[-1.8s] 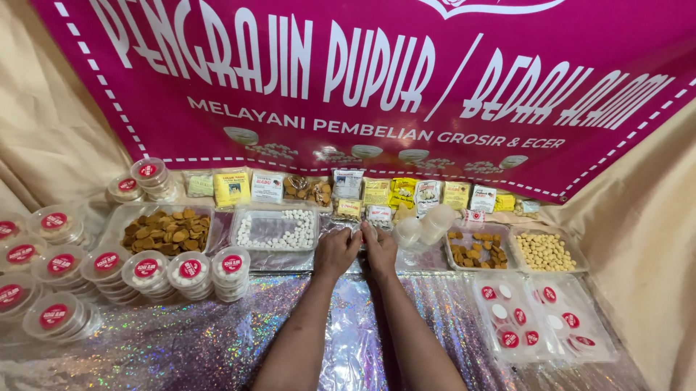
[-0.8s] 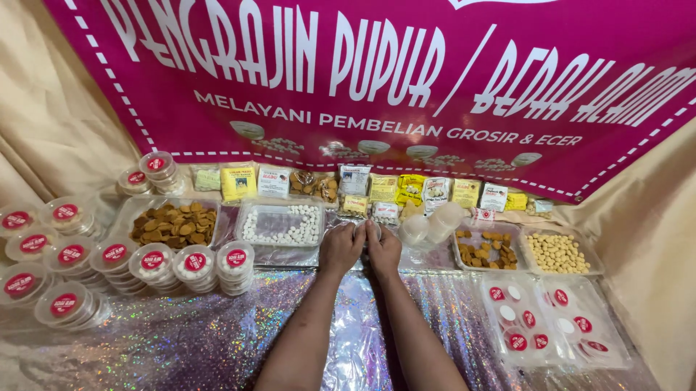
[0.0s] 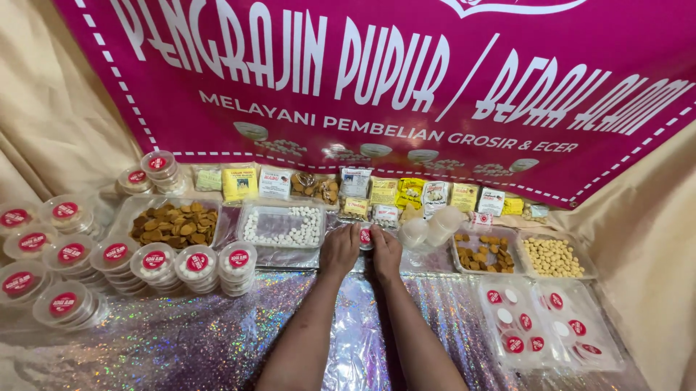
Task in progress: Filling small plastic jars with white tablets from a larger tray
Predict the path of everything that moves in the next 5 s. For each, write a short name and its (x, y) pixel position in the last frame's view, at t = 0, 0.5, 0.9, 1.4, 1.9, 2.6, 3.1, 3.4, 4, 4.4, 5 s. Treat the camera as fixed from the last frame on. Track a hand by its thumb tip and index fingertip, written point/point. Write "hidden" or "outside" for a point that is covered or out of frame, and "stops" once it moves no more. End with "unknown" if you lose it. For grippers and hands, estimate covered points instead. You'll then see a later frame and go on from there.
small jar with red-labelled lid: (365, 236) (366, 235) (362, 236) (364, 271) (341, 225) (131, 252) (153, 294) (142, 304) (136, 305) stops
left hand: (359, 224)/(355, 236) (359, 225)/(356, 235) (352, 227)/(351, 234) (357, 263)/(349, 271) (328, 223)/(330, 229) (109, 244)/(114, 242) (137, 289)/(140, 300) (125, 303)/(129, 315) (118, 311)/(120, 323) (74, 318)/(79, 334) (299, 254)/(298, 241)

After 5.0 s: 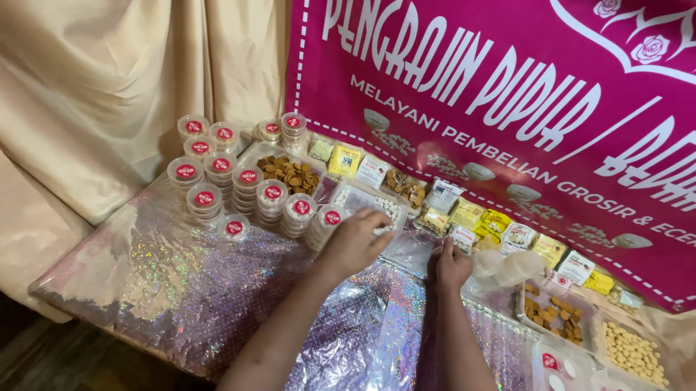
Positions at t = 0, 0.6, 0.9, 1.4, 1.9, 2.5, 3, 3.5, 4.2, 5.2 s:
small clear lidless jar: hidden hidden hidden hidden hidden hidden hidden hidden (500, 240) (416, 245)
left hand: (389, 236)/(390, 225) (402, 277)/(413, 259) (398, 262)/(408, 252) (400, 264)/(409, 254) (400, 264)/(409, 254) (398, 267)/(407, 256) (399, 269)/(407, 258) (398, 269)/(406, 257) (396, 268)/(405, 257) (396, 270)/(398, 258)
right hand: (447, 238)/(442, 248) (449, 239)/(443, 246) (450, 239)/(446, 247) (448, 245)/(447, 254) (455, 269)/(453, 282) (498, 266)/(505, 257) (479, 276)/(485, 248) (484, 266)/(495, 246) (501, 243)/(503, 219) (405, 245)/(428, 238)

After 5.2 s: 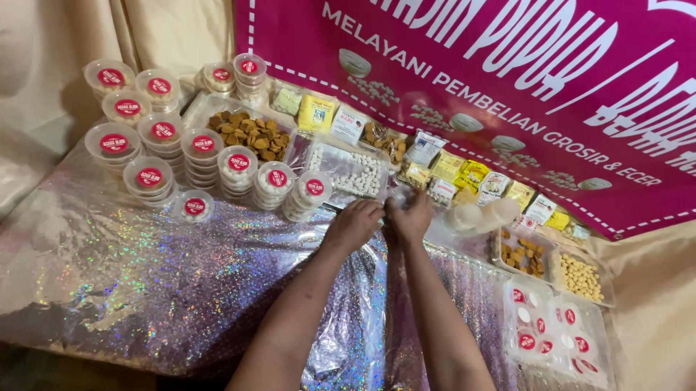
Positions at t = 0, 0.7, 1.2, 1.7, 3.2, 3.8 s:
clear tray of white tablets: (345, 171) (345, 171) (345, 171) (343, 169) (361, 144) (346, 173)
left hand: (381, 225)/(382, 214) (382, 224)/(377, 221) (377, 192)/(381, 188) (366, 182)/(347, 172) (378, 187)/(373, 193) (361, 195)/(360, 195)
right hand: (389, 199)/(412, 190) (376, 197)/(404, 197) (375, 193)/(402, 197) (377, 195)/(402, 198) (377, 192)/(401, 199) (377, 198)/(402, 197)

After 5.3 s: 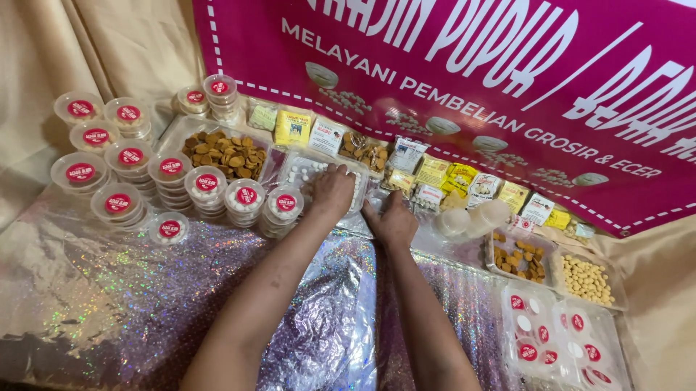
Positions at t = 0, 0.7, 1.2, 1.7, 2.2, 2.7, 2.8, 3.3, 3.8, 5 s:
left hand: (346, 186)/(350, 184) (342, 185)/(345, 185) (372, 196)/(375, 194) (376, 200)/(376, 197) (374, 202)/(376, 196) (374, 202)/(375, 199) (372, 201)/(376, 197) (351, 191)/(356, 186) (352, 189)/(355, 181) (348, 193)/(353, 182)

